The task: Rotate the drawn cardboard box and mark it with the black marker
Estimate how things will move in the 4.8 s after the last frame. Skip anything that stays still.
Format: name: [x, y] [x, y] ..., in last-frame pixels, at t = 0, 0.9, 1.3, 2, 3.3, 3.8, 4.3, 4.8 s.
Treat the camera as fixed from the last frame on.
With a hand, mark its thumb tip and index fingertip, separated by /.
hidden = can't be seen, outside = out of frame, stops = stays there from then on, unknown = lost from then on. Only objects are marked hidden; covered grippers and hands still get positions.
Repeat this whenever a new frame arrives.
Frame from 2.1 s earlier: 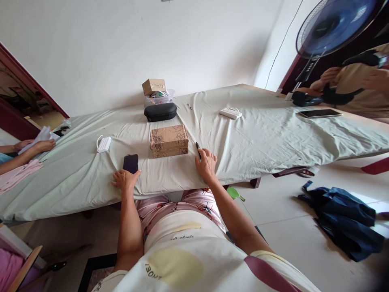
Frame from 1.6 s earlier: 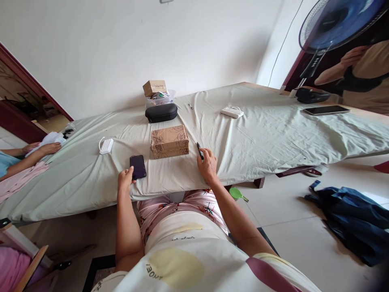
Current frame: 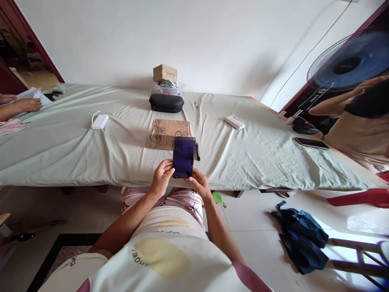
cardboard box with black drawings: [170, 134] [170, 134] [170, 134] [170, 134] [173, 134] [169, 128] [174, 129] [178, 129]
black smartphone: [184, 157] [133, 141] [128, 144] [124, 147] stops
black marker: [198, 152] [197, 149] [202, 143] hidden [207, 149] stops
left hand: [178, 168]/[174, 163] [129, 146]/[127, 144] [122, 147]/[122, 145] [136, 141]/[137, 135] [150, 140]/[148, 134] [159, 140]/[155, 133] [168, 149]/[160, 134] [170, 154]/[165, 136]
right hand: [189, 177]/[185, 172] [197, 155]/[196, 150] [202, 149]/[199, 146] [201, 136]/[198, 133] [193, 140]/[193, 137] [191, 141]/[189, 140] [176, 153]/[180, 152] [175, 153]/[178, 153]

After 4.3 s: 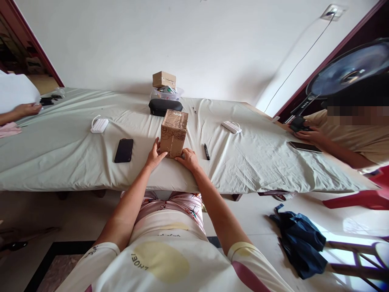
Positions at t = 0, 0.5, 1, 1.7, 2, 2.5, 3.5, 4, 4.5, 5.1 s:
cardboard box with black drawings: [174, 133] [178, 133] [178, 133] [180, 134] [181, 134] [180, 135] [173, 140] [173, 140] [174, 142] [173, 139]
left hand: [167, 153]/[160, 138] [169, 157]/[164, 140] [167, 156]/[162, 139] [168, 156]/[164, 139] [169, 156]/[165, 140] [167, 153]/[160, 137] [158, 149]/[153, 140] [158, 150]/[153, 142] [157, 150]/[152, 139] [174, 157]/[171, 143]
right hand: [175, 156]/[179, 156] [174, 156]/[178, 157] [177, 153]/[180, 148] [194, 146]/[200, 136] [193, 145]/[203, 134] [195, 145]/[201, 140] [185, 152]/[189, 154] [186, 148]/[191, 145] [189, 148]/[189, 143] [179, 155]/[175, 149]

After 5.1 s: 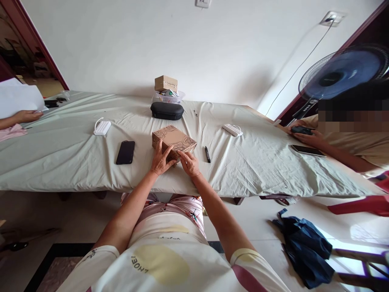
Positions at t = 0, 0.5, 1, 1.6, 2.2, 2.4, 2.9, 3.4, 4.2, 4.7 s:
left hand: [175, 159]/[172, 145] [173, 160]/[171, 146] [164, 152]/[165, 143] [163, 151]/[161, 145] [170, 158]/[168, 158] [169, 158]/[167, 159] [167, 158]/[166, 160] [170, 157]/[167, 152] [166, 153]/[165, 152] [161, 150]/[159, 147]
right hand: [180, 157]/[176, 151] [191, 150]/[195, 143] [189, 153]/[188, 153] [190, 151]/[189, 151] [189, 152]/[190, 148] [186, 157]/[185, 155] [184, 158]/[184, 160] [188, 153]/[187, 154] [190, 151]/[192, 149] [183, 159]/[184, 153]

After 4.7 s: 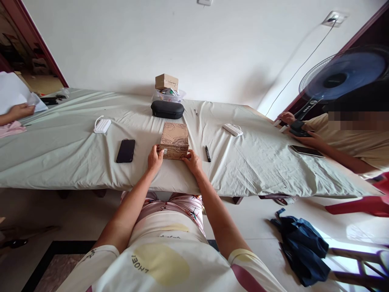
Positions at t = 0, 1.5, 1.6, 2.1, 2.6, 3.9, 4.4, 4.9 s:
left hand: [162, 149]/[160, 146] [165, 151]/[167, 146] [164, 151]/[166, 146] [159, 149]/[161, 143] [162, 152]/[156, 147] [162, 148]/[154, 142] [160, 151]/[154, 143] [168, 155]/[153, 140]
right hand: [183, 158]/[185, 152] [193, 151]/[197, 142] [194, 151]/[197, 143] [195, 150]/[194, 150] [189, 157]/[189, 155] [199, 150]/[201, 145] [186, 156]/[191, 144] [181, 156]/[194, 143]

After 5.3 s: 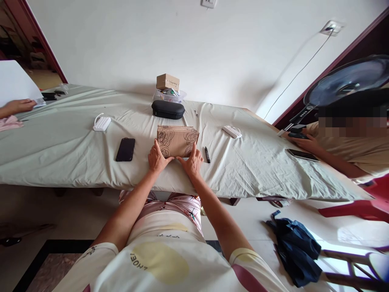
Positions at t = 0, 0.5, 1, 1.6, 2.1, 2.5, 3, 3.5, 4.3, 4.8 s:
left hand: [173, 155]/[155, 139] [170, 151]/[152, 139] [159, 146]/[155, 145] [159, 152]/[153, 146] [167, 156]/[152, 141] [171, 156]/[153, 140] [162, 154]/[149, 141] [160, 155]/[148, 140] [174, 158]/[172, 145] [169, 159]/[169, 145]
right hand: [178, 154]/[193, 144] [190, 152]/[197, 142] [196, 152]/[195, 147] [187, 158]/[190, 149] [183, 158]/[192, 148] [179, 155]/[199, 146] [186, 158]/[189, 146] [186, 154]/[186, 152] [177, 159]/[176, 150] [191, 152]/[195, 146]

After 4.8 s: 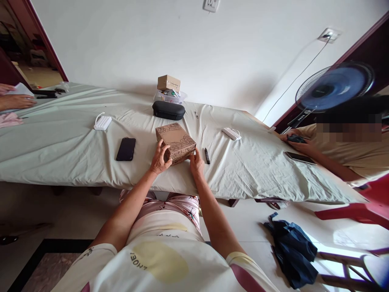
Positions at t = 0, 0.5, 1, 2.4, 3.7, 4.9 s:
left hand: [170, 159]/[169, 146] [168, 156]/[165, 146] [168, 154]/[164, 151] [164, 154]/[164, 157] [164, 151]/[159, 148] [163, 154]/[155, 140]
right hand: [191, 153]/[195, 147] [193, 153]/[193, 150] [188, 155]/[196, 143] [181, 158]/[184, 151] [189, 155]/[193, 152] [191, 158]/[196, 146]

